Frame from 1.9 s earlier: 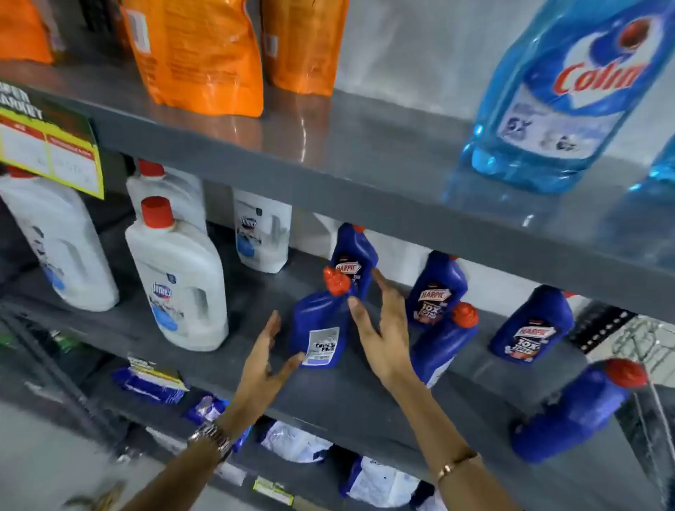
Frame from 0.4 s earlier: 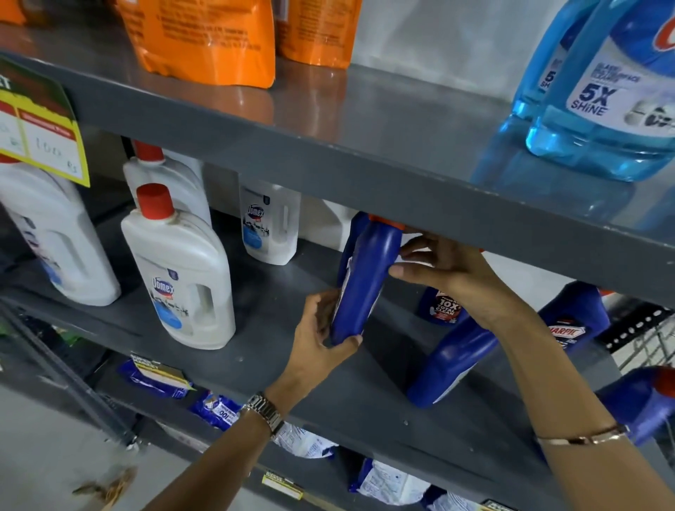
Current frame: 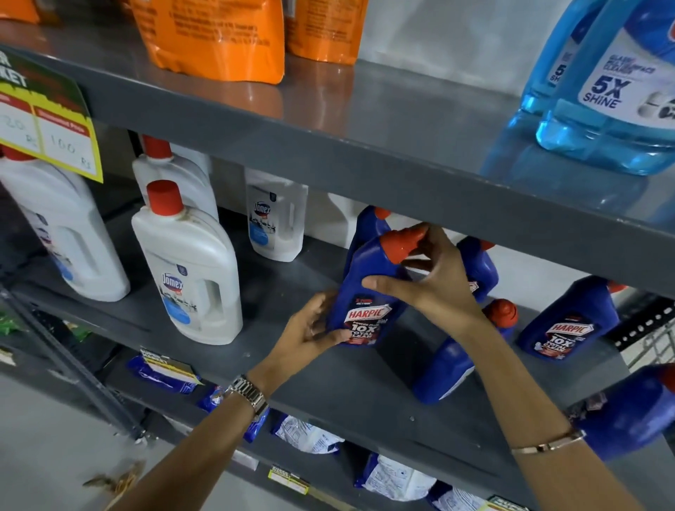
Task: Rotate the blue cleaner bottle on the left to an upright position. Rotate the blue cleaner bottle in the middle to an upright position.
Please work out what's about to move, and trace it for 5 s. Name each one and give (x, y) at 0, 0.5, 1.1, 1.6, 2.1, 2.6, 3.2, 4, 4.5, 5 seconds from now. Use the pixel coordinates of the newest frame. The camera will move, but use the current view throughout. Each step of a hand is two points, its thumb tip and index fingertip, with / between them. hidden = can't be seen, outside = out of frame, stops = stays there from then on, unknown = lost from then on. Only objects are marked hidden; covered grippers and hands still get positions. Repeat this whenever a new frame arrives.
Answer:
blue Harpic bottle with red cap: (371, 290) (349, 319) stops
blue Harpic bottle with red cap: (456, 358) (456, 358) (456, 358) (467, 353) (510, 327) (517, 326) (511, 335) (472, 360) stops
left hand: (353, 333)/(348, 296) (328, 351)/(330, 318) (408, 432)/(386, 383) (447, 391)/(442, 360) (503, 375)/(455, 315) (511, 384)/(486, 329) (489, 371)/(472, 330) (448, 386)/(443, 344) (444, 397)/(433, 350) (611, 498)/(606, 434)
right hand: (364, 280)/(395, 246) (334, 302)/(371, 274) (509, 364)/(530, 342) (488, 341)/(496, 307) (539, 289)/(589, 304) (556, 323)/(555, 274) (507, 323)/(548, 290) (464, 344)/(505, 321) (544, 384)/(571, 359) outside

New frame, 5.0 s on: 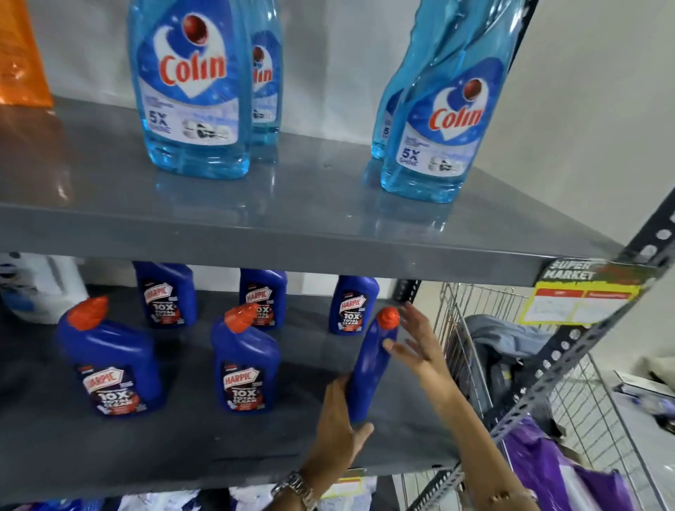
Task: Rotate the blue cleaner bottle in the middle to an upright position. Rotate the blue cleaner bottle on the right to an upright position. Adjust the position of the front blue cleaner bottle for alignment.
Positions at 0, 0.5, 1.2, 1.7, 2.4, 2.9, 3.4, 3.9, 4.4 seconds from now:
blue Harpic bottle with red cap: (110, 360) (110, 360) (110, 360) (110, 360) (110, 360) (110, 360) (110, 360) (120, 357) (109, 382)
blue Harpic bottle with red cap: (370, 363) (372, 357) (381, 345) (380, 348) (377, 353) (374, 370) stops
left hand: (377, 429)/(363, 379) (372, 397)/(359, 373) (415, 411)/(347, 357) (403, 406)/(354, 348) (371, 393)/(368, 357) (363, 401)/(364, 362) (253, 415)/(243, 386) (106, 389)/(98, 359) (86, 409)/(89, 382)
right hand: (382, 347)/(398, 304) (391, 350)/(392, 305) (380, 327)/(413, 306) (397, 368)/(388, 320) (359, 361)/(388, 319) (353, 362)/(383, 333) (340, 396)/(361, 375) (113, 374)/(150, 335) (107, 401)/(141, 366)

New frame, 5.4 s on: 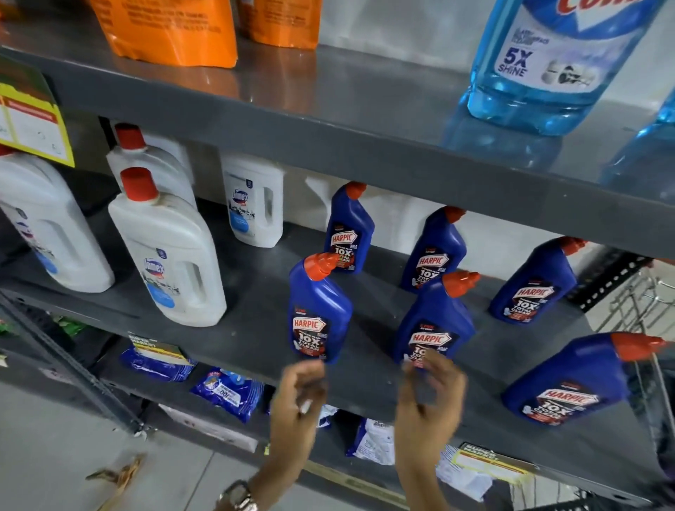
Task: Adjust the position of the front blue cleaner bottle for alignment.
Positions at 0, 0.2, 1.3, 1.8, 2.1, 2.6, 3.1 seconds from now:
blue Harpic bottle with red cap: (436, 321) (436, 321) (443, 347) stops
blue Harpic bottle with red cap: (575, 379) (575, 379) (575, 379) (575, 379) (569, 377) (576, 395) (573, 391)
left hand: (332, 385)/(325, 363) (406, 357)/(392, 324) (420, 361)/(412, 336) (545, 458)/(536, 424) (563, 403)/(541, 374) (558, 412)/(550, 392) (559, 411)/(542, 388)
right hand: (400, 361)/(426, 351) (434, 357)/(465, 335) (451, 381)/(464, 358) (584, 449)/(620, 432) (589, 422)/(594, 398) (607, 438)/(606, 414) (604, 434)/(608, 411)

